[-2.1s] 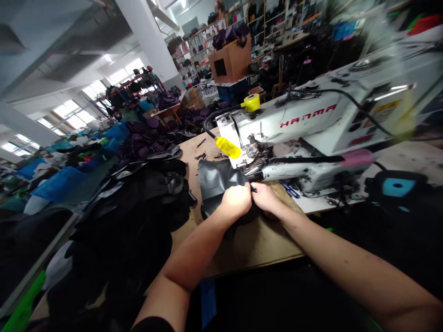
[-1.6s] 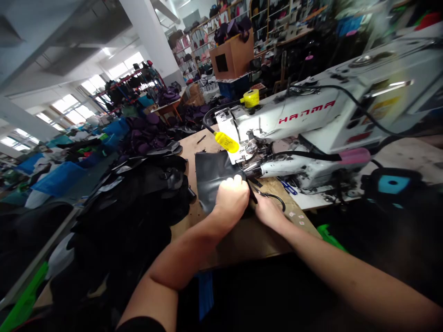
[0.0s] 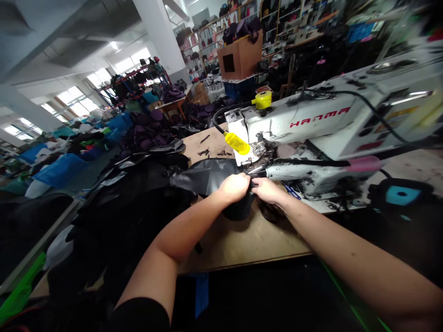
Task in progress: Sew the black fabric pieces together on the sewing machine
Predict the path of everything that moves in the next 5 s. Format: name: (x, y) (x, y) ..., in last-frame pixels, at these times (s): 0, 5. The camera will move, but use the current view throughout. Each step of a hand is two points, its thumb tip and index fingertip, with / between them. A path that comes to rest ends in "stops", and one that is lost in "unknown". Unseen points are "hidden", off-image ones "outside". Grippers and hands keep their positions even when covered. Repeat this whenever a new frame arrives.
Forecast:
black leatherette bag piece: (216, 181) (219, 171)
right hand: (253, 191)/(251, 190) (249, 181)/(248, 186)

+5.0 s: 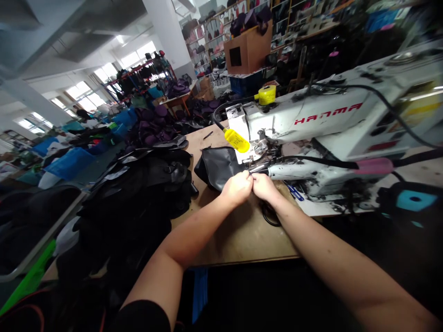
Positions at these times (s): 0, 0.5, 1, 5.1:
black scissors: (270, 213) (270, 213) hidden (262, 208)
left hand: (250, 183)/(250, 183) (239, 185)/(239, 184) (235, 184)/(237, 181) (159, 271)/(157, 264)
right hand: (250, 179)/(248, 184) (249, 183)/(247, 187) (249, 181)/(248, 187) (265, 212)/(265, 205)

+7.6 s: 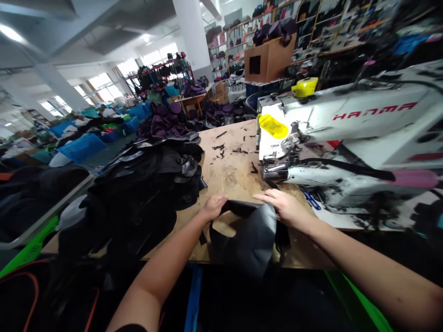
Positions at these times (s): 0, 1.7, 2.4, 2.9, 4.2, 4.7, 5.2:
black fabric band with orange piping: (251, 232) (218, 209) (235, 208) (239, 209) (255, 204) (252, 207) (221, 217)
right hand: (269, 206)/(253, 198) (235, 213)/(232, 197) (257, 189)/(252, 193) (270, 202)/(268, 195) unknown

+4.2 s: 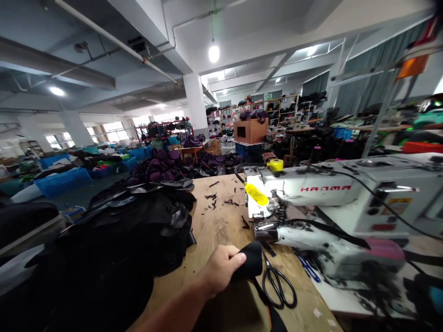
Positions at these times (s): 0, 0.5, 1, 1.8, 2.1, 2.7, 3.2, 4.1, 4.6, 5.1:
black fabric band with orange piping: (248, 272) (246, 276) (212, 290) (209, 329) outside (217, 329) (219, 328) (223, 312) (234, 314) outside
rounded black fabric panel: hidden hidden (222, 248) (218, 260) (246, 309) (238, 286) (242, 286) (246, 266) (248, 253) (241, 242)
left hand: (248, 257)/(244, 268) (237, 250)/(241, 256) (212, 216)/(226, 239) (216, 226)/(221, 208) (232, 252)/(234, 250) (241, 236)/(241, 241) (244, 236)/(247, 238) (256, 229)/(255, 227) (250, 224)/(251, 218) (253, 268)/(256, 253)

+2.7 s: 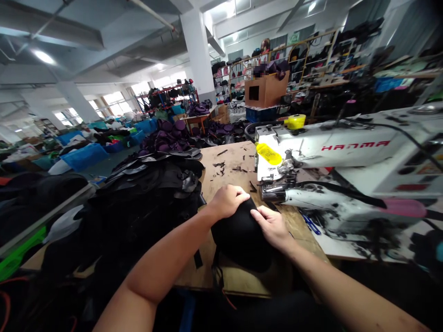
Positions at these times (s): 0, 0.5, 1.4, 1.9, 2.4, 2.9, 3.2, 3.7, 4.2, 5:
black fabric band with orange piping: (225, 263) (226, 262) (230, 252) (239, 253) (265, 270) (257, 254) (250, 233) (242, 233) (250, 233) (252, 228)
rounded black fabric panel: (244, 235) (247, 235) (251, 221) (254, 211) (248, 202) (246, 191) (239, 184) (237, 191) (231, 191) (233, 187)
left hand: (248, 196)/(248, 201) (251, 196)/(254, 198) (263, 191)/(263, 189) (258, 187)/(260, 181) (258, 222)/(262, 211) (270, 216)/(264, 213) (264, 198)/(263, 199) (258, 198)/(260, 197) (266, 200)/(261, 200) (266, 198)/(260, 199)
right hand: (252, 211)/(255, 220) (257, 209)/(259, 220) (264, 197)/(267, 207) (265, 195)/(263, 198) (273, 218)/(269, 223) (279, 214)/(274, 219) (270, 198)/(268, 203) (273, 210)/(272, 209) (268, 202)/(262, 200) (267, 199)/(266, 201)

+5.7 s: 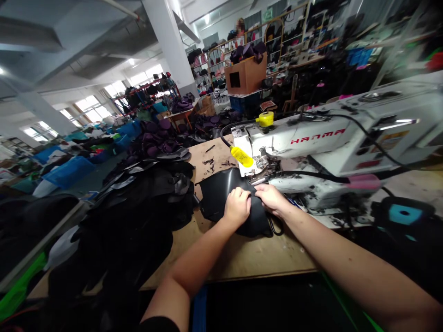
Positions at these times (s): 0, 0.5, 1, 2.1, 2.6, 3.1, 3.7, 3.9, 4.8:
black fabric band with orange piping: (253, 221) (251, 208) (261, 217) (262, 221) (264, 220) (252, 217) (222, 212) (220, 213) (221, 202)
rounded black fabric panel: (220, 191) (222, 188) (222, 189) (225, 186) (222, 184) (223, 191) (228, 190) (226, 190) (230, 184)
left hand: (250, 200)/(248, 194) (244, 212)/(246, 206) (267, 231)/(258, 225) (241, 197)/(239, 195) (239, 196)/(242, 193) (252, 194)/(252, 192) (251, 199)/(250, 195) (253, 201)/(252, 200) (252, 195)/(249, 195)
right hand: (255, 194)/(251, 194) (247, 202)/(244, 207) (247, 196)/(253, 202) (254, 199)/(254, 199) (251, 199)/(252, 197) (250, 195)/(249, 196) (251, 192)/(255, 198) stops

